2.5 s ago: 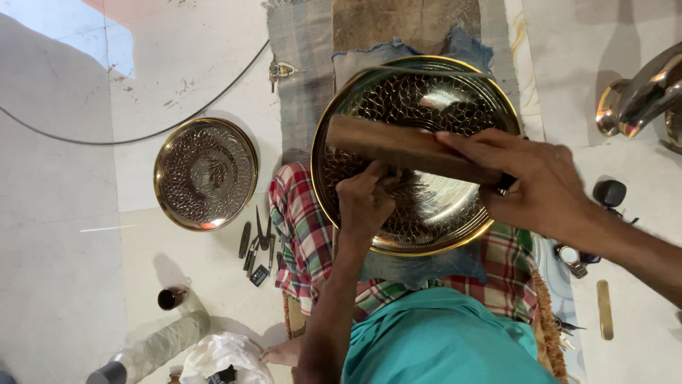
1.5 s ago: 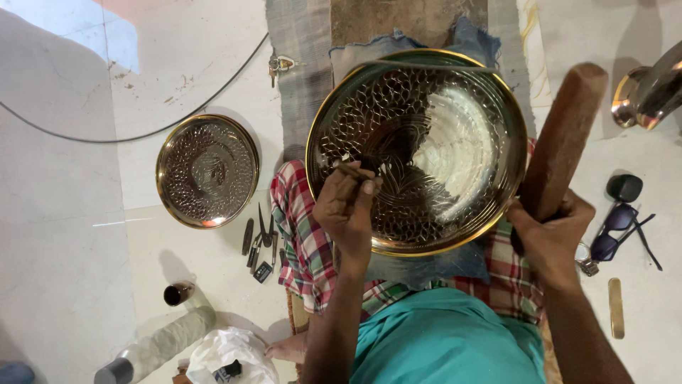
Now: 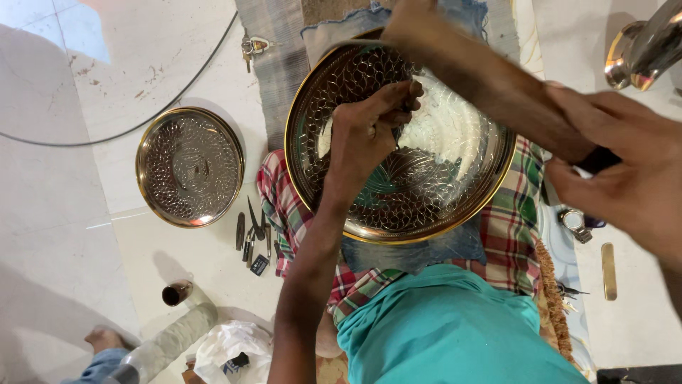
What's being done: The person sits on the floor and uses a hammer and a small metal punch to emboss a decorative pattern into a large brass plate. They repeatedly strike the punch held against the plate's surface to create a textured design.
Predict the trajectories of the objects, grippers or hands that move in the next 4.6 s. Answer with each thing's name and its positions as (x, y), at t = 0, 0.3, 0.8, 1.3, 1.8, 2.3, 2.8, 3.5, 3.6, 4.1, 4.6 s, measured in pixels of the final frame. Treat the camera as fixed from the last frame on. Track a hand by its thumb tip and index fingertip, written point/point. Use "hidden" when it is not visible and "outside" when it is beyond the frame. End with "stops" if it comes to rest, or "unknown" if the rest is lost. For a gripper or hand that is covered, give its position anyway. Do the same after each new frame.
wooden mallet bar: (501, 87) (476, 79) (450, 87) (441, 91) (448, 77) (466, 66) (448, 74) (441, 101) (460, 77) (444, 85) (453, 103)
small metal punch: (408, 98) (408, 101) (402, 114) (400, 112) (402, 105) (402, 108) (404, 110) (402, 121) (406, 116) (406, 118) (401, 120)
left hand: (382, 111)/(413, 79) (383, 113)/(413, 86) (385, 110)/(416, 91) (380, 117)/(409, 93) (391, 119)/(409, 95) (385, 119)/(404, 96) (390, 123)/(408, 98) (377, 131)/(409, 108) (386, 135)/(410, 106) (377, 131)/(406, 111) (383, 138)/(401, 113)
right hand: (547, 158)/(539, 86) (530, 152)/(515, 70) (533, 141)/(503, 67) (511, 140)/(476, 62) (519, 143)/(482, 72) (530, 143)/(491, 70) (509, 139)/(476, 58) (523, 150)/(490, 75) (523, 158)/(483, 84) (504, 148)/(480, 65) (505, 171)/(493, 99)

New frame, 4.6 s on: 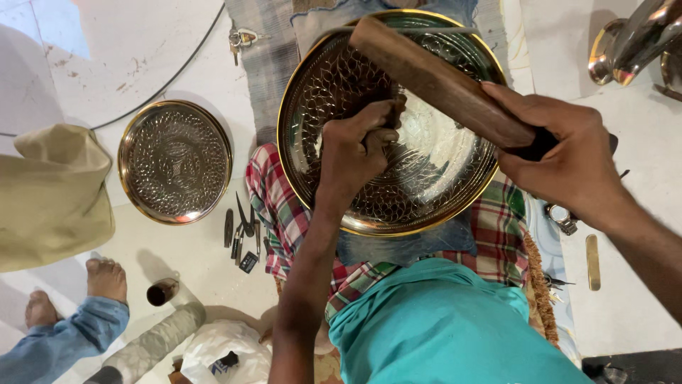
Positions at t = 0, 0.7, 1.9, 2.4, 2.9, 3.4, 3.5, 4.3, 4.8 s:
wooden mallet bar: (450, 91) (441, 100) (458, 74) (436, 84) (416, 106) (412, 98) (418, 92) (554, 130) (515, 175)
small metal punch: (396, 110) (399, 123) (395, 124) (396, 123) (391, 132) (394, 127) (394, 127) (235, 177) (240, 215)
left hand: (378, 128)/(397, 102) (369, 135)/(401, 108) (370, 133)/(396, 114) (369, 135)/(395, 110) (368, 136)/(391, 117) (369, 142)/(393, 116) (367, 140)/(389, 119) (255, 174)/(241, 167) (254, 210)/(242, 205)
right hand: (502, 159)/(491, 85) (511, 149)/(491, 81) (502, 139)/(485, 71) (494, 144)/(466, 77) (494, 150)/(460, 83) (492, 149)/(453, 87) (499, 151)/(453, 95) (507, 190)/(510, 182) (489, 215)/(495, 210)

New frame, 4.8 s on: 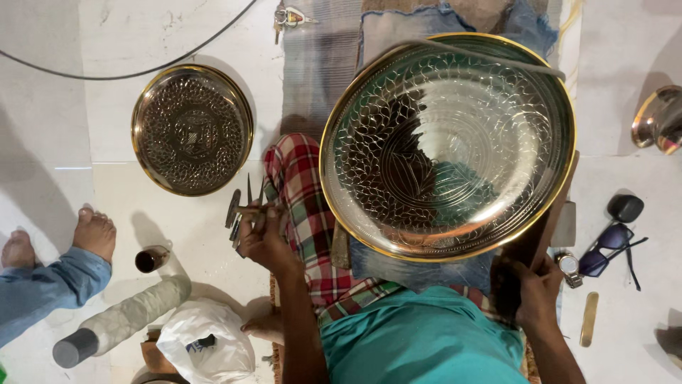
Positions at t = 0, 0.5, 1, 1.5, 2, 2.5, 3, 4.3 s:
wooden mallet bar: (546, 226) (546, 237) (517, 208) (465, 136) (517, 180) (488, 168) (463, 136) (498, 207)
small metal punch: (256, 210) (383, 148) (390, 144) (395, 145) (421, 154) (417, 157) (402, 153) (407, 157)
left hand: (272, 208)/(260, 200) (372, 149)/(380, 126) (378, 152)/(389, 127) (376, 162)/(395, 137) (390, 151)/(427, 146) (387, 162)/(414, 141) (384, 156)/(399, 142) (384, 155)/(409, 142)
right hand: (509, 260)/(516, 256) (507, 268)/(511, 261) (535, 268)/(558, 223) (551, 207)/(521, 130) (519, 252)/(555, 200) (552, 238)/(538, 176) (551, 211)/(535, 134) (507, 272)/(531, 223)

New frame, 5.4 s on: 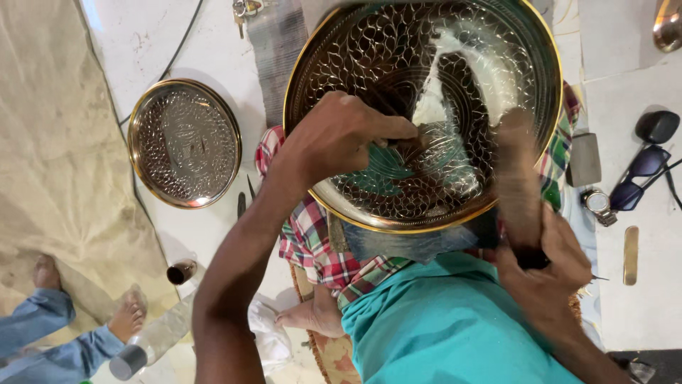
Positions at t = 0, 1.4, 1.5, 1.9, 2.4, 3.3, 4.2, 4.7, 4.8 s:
wooden mallet bar: (520, 187) (414, 69) (426, 110) (462, 125) (482, 178) (442, 102) (455, 133) (484, 191) (541, 182)
small metal punch: (410, 139) (366, 134) (363, 139) (378, 130) (404, 139) (365, 128) (369, 140) (414, 144) (418, 145)
left hand: (364, 133)/(418, 128) (350, 139)/(367, 126) (350, 135)/(367, 124) (360, 134)/(383, 118) (363, 141)/(408, 131) (344, 137)/(363, 121) (352, 144)/(370, 123) (371, 138)/(423, 137) (370, 134)/(419, 133)
right hand: (507, 243)/(528, 203) (543, 142)/(478, 63) (536, 146)/(474, 74) (539, 186)/(505, 104) (517, 241)/(527, 199) (531, 178)/(519, 98) (561, 184)/(519, 119) (510, 241)/(538, 199) (513, 236)/(536, 200)

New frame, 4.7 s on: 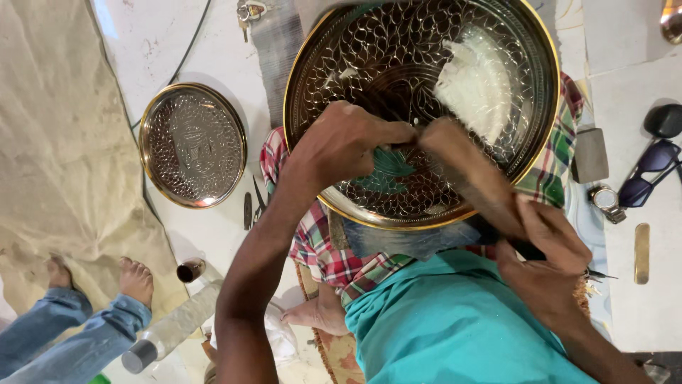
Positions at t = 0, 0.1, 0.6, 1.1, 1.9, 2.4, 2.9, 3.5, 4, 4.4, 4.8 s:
wooden mallet bar: (482, 187) (538, 176) (437, 132) (415, 99) (442, 122) (568, 172) (502, 191) (436, 126) (491, 120) (510, 200) (486, 127)
small metal punch: (410, 140) (414, 141) (361, 151) (357, 136) (375, 142) (414, 141) (390, 133) (361, 153) (396, 133) (427, 151) (389, 139)
left hand: (368, 135)/(418, 133) (366, 131)/(414, 129) (356, 158)/(364, 131) (348, 140)/(356, 130) (360, 144)/(379, 132) (369, 140)/(417, 135) (368, 135)/(400, 121) (359, 150)/(370, 132) (372, 148)/(402, 117) (382, 144)/(432, 138) (373, 157)/(394, 124)
right hand: (509, 236)/(536, 193) (511, 230)/(532, 194) (539, 174)/(498, 104) (512, 150)/(460, 77) (532, 168)/(497, 99) (533, 236)/(562, 193) (511, 247)/(534, 196) (540, 156)/(476, 88) (532, 196)/(544, 126) (517, 242)/(536, 203) (547, 189)/(552, 122)

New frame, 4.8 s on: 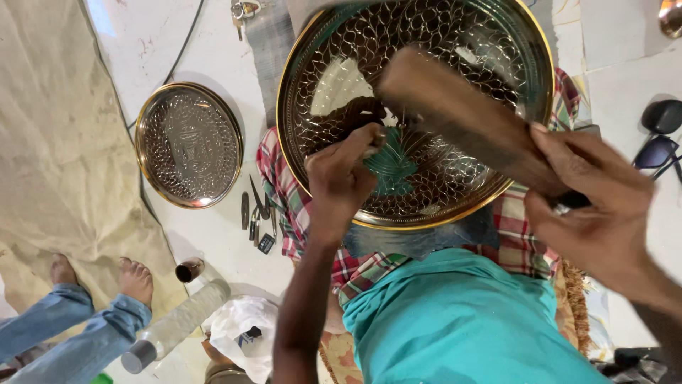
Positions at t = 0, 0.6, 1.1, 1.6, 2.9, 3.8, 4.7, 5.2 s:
wooden mallet bar: (474, 128) (431, 113) (408, 115) (469, 142) (400, 128) (529, 188) (397, 129) (372, 123)
small metal punch: (376, 141) (358, 143) (362, 150) (381, 141) (362, 158) (421, 157) (360, 157) (374, 160)
left hand: (361, 159)/(381, 126) (348, 147)/(353, 133) (361, 164)/(365, 142) (364, 152)/(381, 130) (355, 161)/(363, 139) (376, 146)/(419, 144) (355, 158)/(360, 145) (370, 168)/(377, 150)
right hand: (536, 190)/(540, 123) (533, 177)/(485, 95) (522, 164)/(454, 102) (533, 198)/(512, 130) (512, 183)/(450, 120) (508, 239)/(529, 201) (491, 176)/(435, 109) (480, 165)/(434, 100)

